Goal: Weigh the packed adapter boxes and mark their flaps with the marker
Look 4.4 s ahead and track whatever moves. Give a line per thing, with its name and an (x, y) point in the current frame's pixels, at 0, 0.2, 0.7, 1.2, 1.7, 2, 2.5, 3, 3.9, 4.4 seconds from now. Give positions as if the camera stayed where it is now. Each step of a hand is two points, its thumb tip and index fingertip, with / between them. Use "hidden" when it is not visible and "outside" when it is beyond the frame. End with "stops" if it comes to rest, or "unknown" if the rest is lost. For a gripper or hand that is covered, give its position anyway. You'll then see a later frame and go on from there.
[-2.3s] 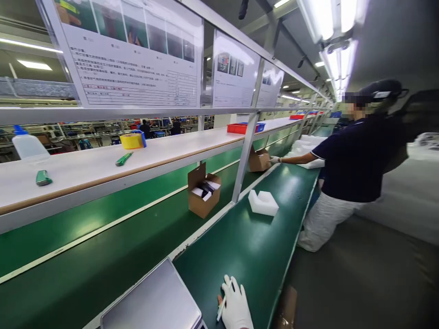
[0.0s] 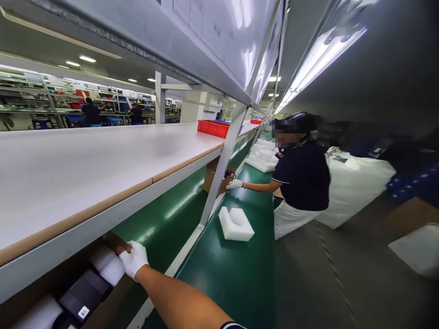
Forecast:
cardboard box with adapter and foam: (72, 294) (63, 315) outside hidden hidden hidden hidden hidden outside outside
right hand: (118, 248)/(120, 251) (122, 254)/(126, 263) (252, 322)/(259, 324) outside outside outside outside unknown

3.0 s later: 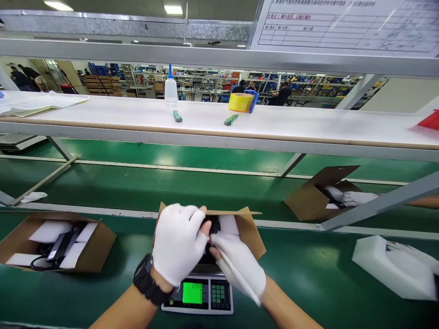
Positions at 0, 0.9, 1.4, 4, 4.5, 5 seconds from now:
cardboard box with adapter and foam: (209, 236) (207, 239) (207, 239) hidden (74, 245) (74, 245)
cardboard box with adapter and foam: (321, 196) (321, 196) (321, 196) (321, 196) (227, 179) (273, 187)
white marker pen: (235, 272) (226, 225) (228, 224) hidden hidden hidden
left hand: (206, 224)/(205, 214) (204, 279)/(206, 262) (204, 278)/(207, 263) unknown
right hand: (214, 251)/(208, 248) (207, 227)/(208, 236) (210, 226)/(211, 235) unknown

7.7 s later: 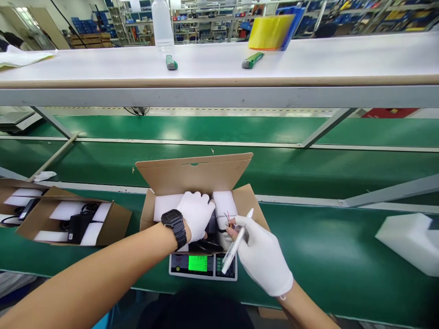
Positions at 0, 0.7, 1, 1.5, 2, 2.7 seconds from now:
white marker pen: (237, 241) (231, 245) (225, 259) (233, 251) (222, 250) (267, 265)
left hand: (206, 237)/(209, 209) (210, 233)/(216, 200) (212, 229)/(216, 196) (214, 227)/(214, 202) (208, 252)/(214, 237) (207, 238)/(206, 240)
right hand: (235, 228)/(228, 225) (228, 238)/(222, 234) (231, 242)/(220, 245) (232, 239)/(221, 240) (218, 232)/(220, 234) (259, 242)/(257, 242)

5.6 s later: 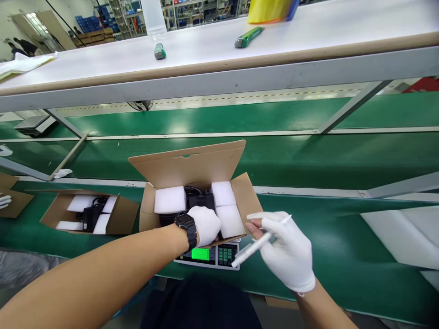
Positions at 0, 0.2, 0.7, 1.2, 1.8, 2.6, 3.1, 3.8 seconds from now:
cardboard box with adapter and foam: (195, 207) (195, 207) (195, 207) (195, 207) (196, 209) (204, 210) stops
white marker pen: (259, 242) (260, 243) (260, 244) (335, 252) (334, 265) (221, 198) (220, 199) (223, 199)
right hand: (251, 226)/(252, 226) (250, 224)/(251, 223) (253, 225)/(253, 224) (301, 227)/(286, 230) (291, 236)/(284, 237) (198, 200)/(203, 209) stops

